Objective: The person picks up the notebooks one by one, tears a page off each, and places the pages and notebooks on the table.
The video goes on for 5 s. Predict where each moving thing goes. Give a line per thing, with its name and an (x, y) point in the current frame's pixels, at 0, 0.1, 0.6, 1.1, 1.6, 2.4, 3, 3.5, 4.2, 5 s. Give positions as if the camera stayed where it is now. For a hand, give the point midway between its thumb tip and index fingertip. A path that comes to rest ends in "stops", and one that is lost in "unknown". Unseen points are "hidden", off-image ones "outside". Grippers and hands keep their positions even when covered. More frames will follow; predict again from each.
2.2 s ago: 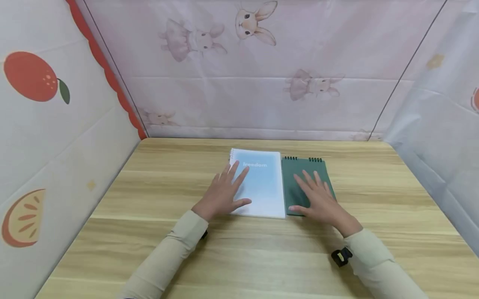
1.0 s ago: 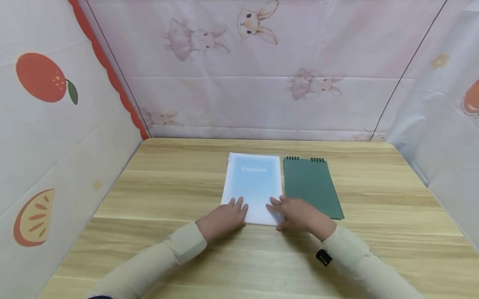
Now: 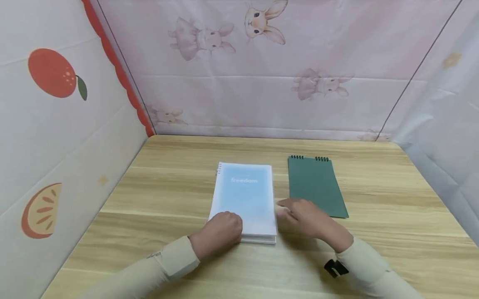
light blue spiral notebook: (244, 200) (244, 201) (236, 202) (219, 202) (217, 202) (218, 202) (221, 198) (227, 197) (229, 196) hidden
large lined notebook page: hidden hidden hidden (182, 193) (182, 198) (186, 200) (189, 196) (195, 196) (199, 195) (200, 196)
left hand: (230, 228) (236, 224) (207, 204) (166, 220) (159, 233) (214, 175) (216, 174) (221, 173) (191, 168) (194, 171)
right hand: (275, 214) (282, 216) (258, 226) (259, 228) (258, 228) (235, 194) unknown

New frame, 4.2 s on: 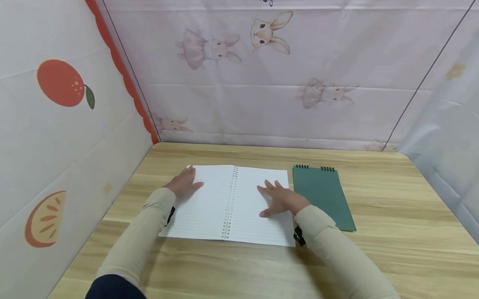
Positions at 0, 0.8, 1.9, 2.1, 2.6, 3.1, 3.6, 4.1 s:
left hand: (195, 174) (198, 177) (188, 174) (188, 176) (188, 181) (187, 180) (185, 179) (172, 183)

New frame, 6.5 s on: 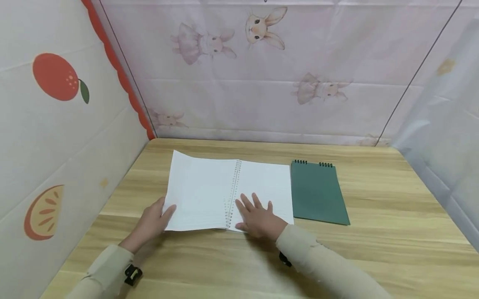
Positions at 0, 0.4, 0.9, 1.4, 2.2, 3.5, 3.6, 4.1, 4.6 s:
large lined notebook page: (199, 193) (188, 192) (184, 190) (173, 199) (153, 192) stops
left hand: (169, 201) (156, 204) (155, 202) (148, 201) (117, 199) unknown

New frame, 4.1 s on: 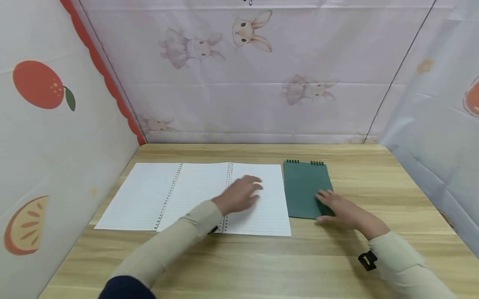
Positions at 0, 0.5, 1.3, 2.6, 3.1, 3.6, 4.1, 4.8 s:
dark green spiral notepad: (308, 189) (315, 196) (318, 217) (315, 201) stops
small lined notepad page: hidden hidden (322, 245) (323, 225) stops
left hand: (255, 193) (297, 219) (298, 227) (290, 184) (288, 188) stops
right hand: (313, 207) (321, 219) (336, 238) (310, 252) (304, 247) (308, 253) (312, 257) (314, 258)

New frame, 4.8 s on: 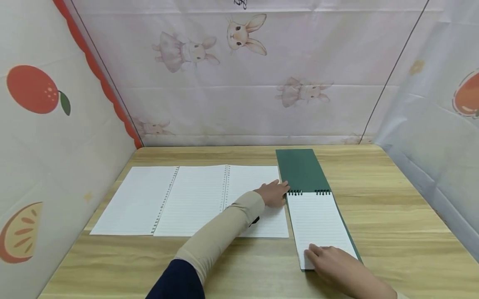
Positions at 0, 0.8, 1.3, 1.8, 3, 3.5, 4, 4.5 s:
small lined notepad page: (320, 228) (317, 222) (315, 219) (314, 211) (320, 217) (321, 225) (323, 225) (325, 225)
right hand: (309, 261) (313, 253) (315, 249) (319, 231) (324, 242) (320, 247) (322, 247) (328, 246)

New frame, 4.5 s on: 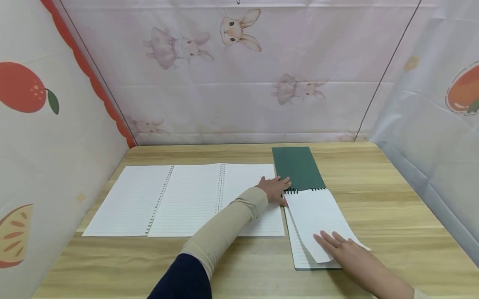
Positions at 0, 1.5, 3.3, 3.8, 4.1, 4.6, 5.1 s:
small lined notepad page: (321, 223) (336, 234) (371, 211) (381, 212) (384, 215) stops
left hand: (287, 194) (299, 196) (306, 195) unknown
right hand: (324, 244) (368, 234) (398, 222) (411, 224) (410, 226) (375, 199) (333, 181)

